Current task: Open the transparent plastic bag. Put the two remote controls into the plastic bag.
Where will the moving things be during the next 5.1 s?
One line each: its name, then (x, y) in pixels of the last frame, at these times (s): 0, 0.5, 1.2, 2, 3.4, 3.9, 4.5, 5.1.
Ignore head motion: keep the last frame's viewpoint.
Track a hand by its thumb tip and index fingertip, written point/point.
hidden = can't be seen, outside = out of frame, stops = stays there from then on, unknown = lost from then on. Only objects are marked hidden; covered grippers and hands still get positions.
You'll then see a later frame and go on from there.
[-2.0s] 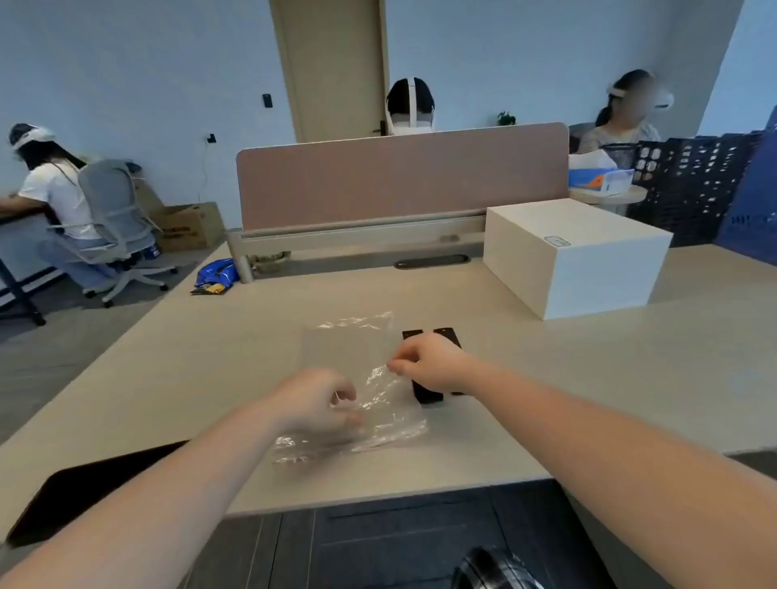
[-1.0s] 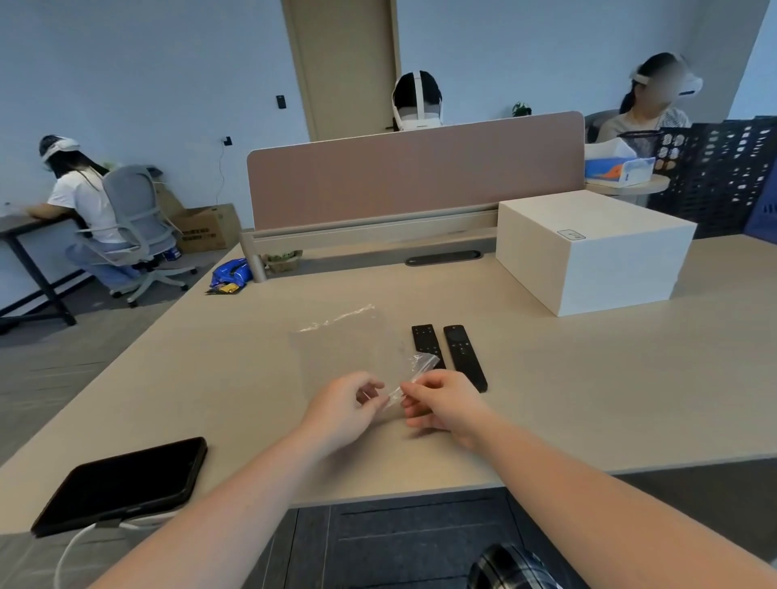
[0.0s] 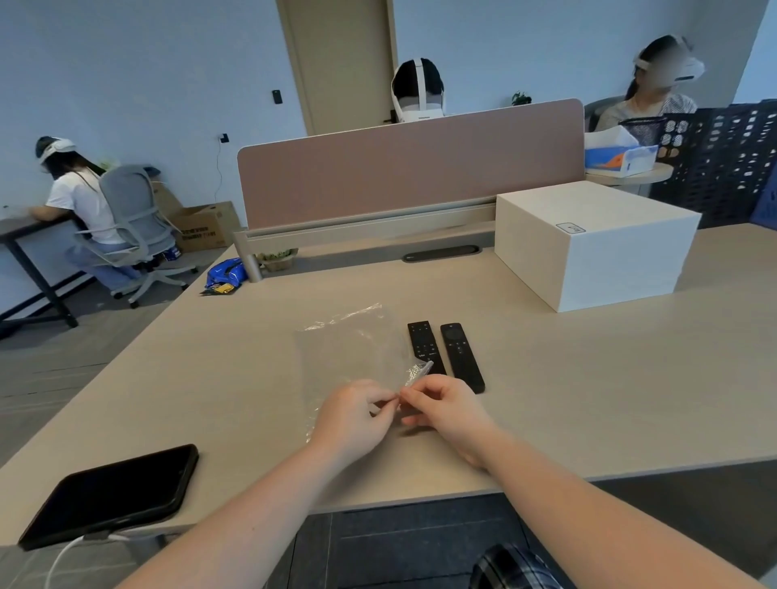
transparent plastic zip bag: (354, 364) (346, 368) (347, 374) (342, 378) (336, 371) (332, 369) (359, 354) (363, 353)
black square-ended remote control: (426, 350) (426, 350) (426, 350) (426, 350) (424, 355) (418, 351) (380, 332) (380, 368)
left hand: (398, 398)/(405, 401) (396, 400)/(390, 413) (397, 399)/(401, 413) (380, 384)/(387, 394) (305, 349)/(298, 361) (307, 369)/(309, 380) (321, 347)/(329, 353) (356, 355)/(358, 365)
right hand: (402, 392)/(397, 400) (402, 395)/(396, 399) (404, 392)/(398, 400) (411, 401)/(412, 411) (433, 374)/(432, 373) (432, 367)/(437, 369) (423, 336)/(423, 319) (389, 383)/(393, 365)

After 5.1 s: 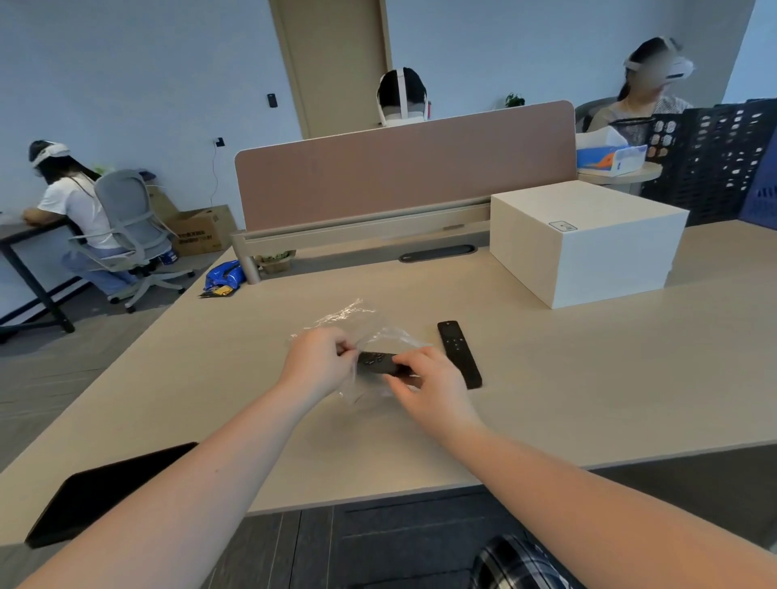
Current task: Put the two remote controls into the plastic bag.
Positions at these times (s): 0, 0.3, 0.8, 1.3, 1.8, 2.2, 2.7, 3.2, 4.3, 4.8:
black square-ended remote control: (379, 363) (366, 367) (325, 335) stops
black rounded remote control: (459, 353) (459, 353) (459, 353) (453, 346) (472, 345) (436, 350) (388, 348) (361, 334) (356, 328) (356, 328)
left hand: (355, 352)/(358, 361) (362, 364)/(367, 370) (356, 366)/(359, 373) (356, 358)/(357, 366) (362, 355)/(371, 355) (360, 342)/(368, 344) (361, 341)/(369, 344) (361, 349)/(367, 356) (348, 405)/(360, 389) (336, 393)/(337, 400)
right hand: (388, 378)/(392, 361) (366, 385)/(379, 383) (373, 375)/(365, 370) (449, 359)/(451, 346) (483, 354)/(485, 343) (464, 361)/(461, 351) (406, 362)/(419, 359) (390, 358)/(394, 353) (433, 359)/(431, 367) (399, 367)/(377, 353)

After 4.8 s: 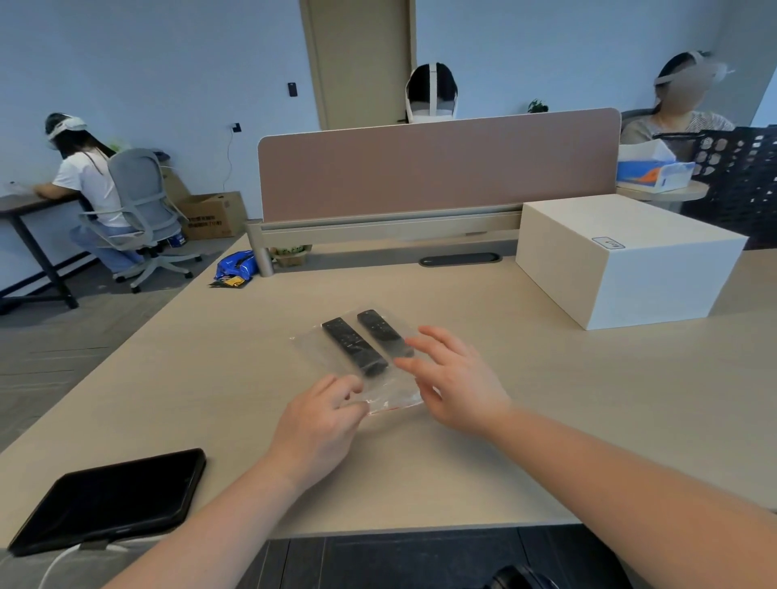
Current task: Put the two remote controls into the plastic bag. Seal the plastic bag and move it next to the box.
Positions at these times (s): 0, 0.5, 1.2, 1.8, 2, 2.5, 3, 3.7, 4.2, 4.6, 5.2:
transparent plastic zip bag: (379, 359) (377, 360) (379, 360) (378, 359) (378, 360) (377, 359) (377, 362) (384, 376) (401, 356) (472, 323) (501, 300)
black square-ended remote control: (354, 346) (354, 346) (354, 346) (354, 346) (354, 346) (354, 346) (354, 346) (354, 346) (383, 323) (459, 286) (496, 266)
black rounded remote control: (385, 335) (385, 335) (385, 335) (385, 335) (385, 335) (385, 335) (385, 335) (385, 335) (406, 326) (477, 292) (512, 273)
left hand: (357, 408)/(357, 416) (359, 413)/(358, 413) (363, 405)/(367, 411) (357, 403)/(364, 407) (356, 401)/(364, 406) (358, 400)/(359, 411) (345, 409)/(350, 414) (338, 378)/(326, 363) (402, 361)/(386, 332) (468, 323)/(456, 297) (502, 302)/(490, 280)
right hand: (425, 384)/(402, 366) (392, 406)/(381, 391) (376, 413)/(378, 414) (366, 403)/(369, 406) (367, 401)/(367, 406) (405, 389)/(411, 398) (476, 373)/(473, 380) (450, 355)/(449, 343) (438, 344)/(429, 318) (509, 307)/(502, 285) (543, 291)/(534, 278)

